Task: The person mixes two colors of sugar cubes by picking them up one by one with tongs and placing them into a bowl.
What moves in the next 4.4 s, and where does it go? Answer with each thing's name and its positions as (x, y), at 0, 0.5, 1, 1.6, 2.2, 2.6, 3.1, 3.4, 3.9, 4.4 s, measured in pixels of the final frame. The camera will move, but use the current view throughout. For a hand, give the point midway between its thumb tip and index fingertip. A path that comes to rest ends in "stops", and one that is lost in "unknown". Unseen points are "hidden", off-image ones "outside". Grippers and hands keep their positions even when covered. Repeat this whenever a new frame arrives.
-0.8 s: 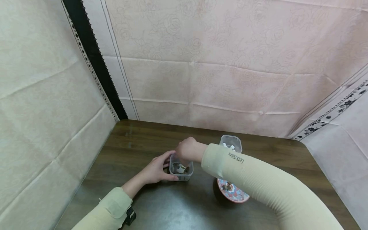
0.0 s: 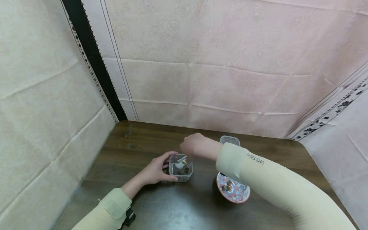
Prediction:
white paw-tipped tongs: (183, 161) (196, 156) (222, 159) (236, 171) (236, 178) (235, 177) (234, 169) (230, 166) (212, 160) (196, 160)
right hand: (188, 157) (204, 154) (231, 160) (244, 173) (245, 182) (246, 182) (244, 176) (241, 170) (221, 162) (203, 160)

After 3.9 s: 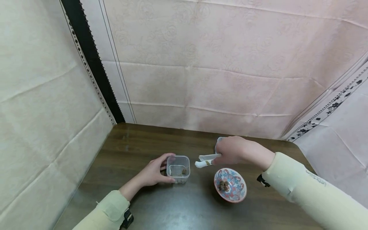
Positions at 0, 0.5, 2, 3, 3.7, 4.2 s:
white paw-tipped tongs: (209, 160) (193, 160) (184, 169) (186, 162) (214, 160) (229, 169)
right hand: (218, 161) (200, 160) (185, 162) (193, 159) (221, 161) (238, 174)

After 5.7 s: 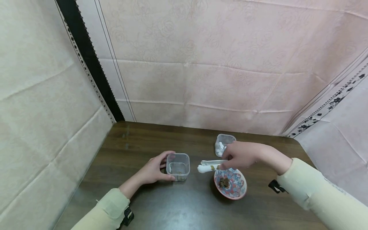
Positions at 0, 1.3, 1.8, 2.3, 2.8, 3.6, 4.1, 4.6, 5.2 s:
white paw-tipped tongs: (213, 165) (183, 165) (181, 167) (181, 167) (180, 165) (203, 155) (223, 161) (234, 168) (235, 172)
right hand: (226, 168) (189, 162) (186, 163) (184, 162) (185, 161) (214, 158) (234, 163) (245, 172) (245, 175)

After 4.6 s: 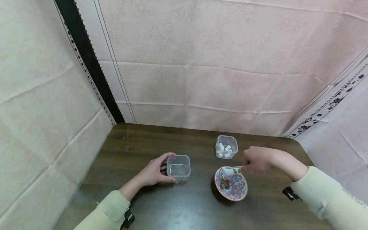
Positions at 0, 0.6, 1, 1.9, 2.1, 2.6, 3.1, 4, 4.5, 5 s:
white paw-tipped tongs: (235, 169) (236, 173) (232, 169) (194, 161) (190, 162) (178, 166) (176, 168) (180, 163) stops
right hand: (246, 173) (246, 177) (242, 172) (204, 162) (197, 161) (184, 165) (182, 165) (184, 159) (180, 161) (183, 159)

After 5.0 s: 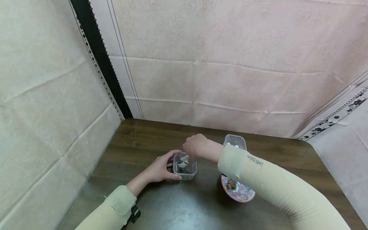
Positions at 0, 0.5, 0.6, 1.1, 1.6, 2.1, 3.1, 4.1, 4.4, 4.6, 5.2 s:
white paw-tipped tongs: (185, 161) (185, 163) (185, 163) (185, 164) (189, 159) (206, 155) (243, 176) (226, 168) (209, 164) (200, 160) (189, 162)
right hand: (190, 157) (189, 160) (189, 161) (186, 160) (196, 159) (216, 156) (253, 179) (238, 171) (221, 166) (212, 160) (198, 161)

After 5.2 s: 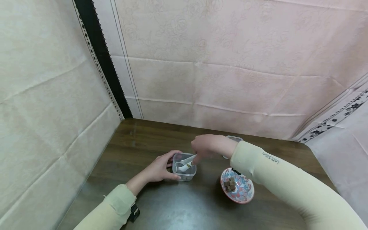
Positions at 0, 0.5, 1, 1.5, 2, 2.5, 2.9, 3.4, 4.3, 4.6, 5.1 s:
white paw-tipped tongs: (189, 162) (185, 166) (182, 166) (183, 162) (183, 164) (182, 164) (182, 163) (192, 159) (232, 165) (242, 173) (246, 185)
right hand: (198, 162) (193, 163) (186, 163) (188, 159) (188, 160) (184, 162) (186, 161) (199, 158) (241, 169) (250, 176) (254, 186)

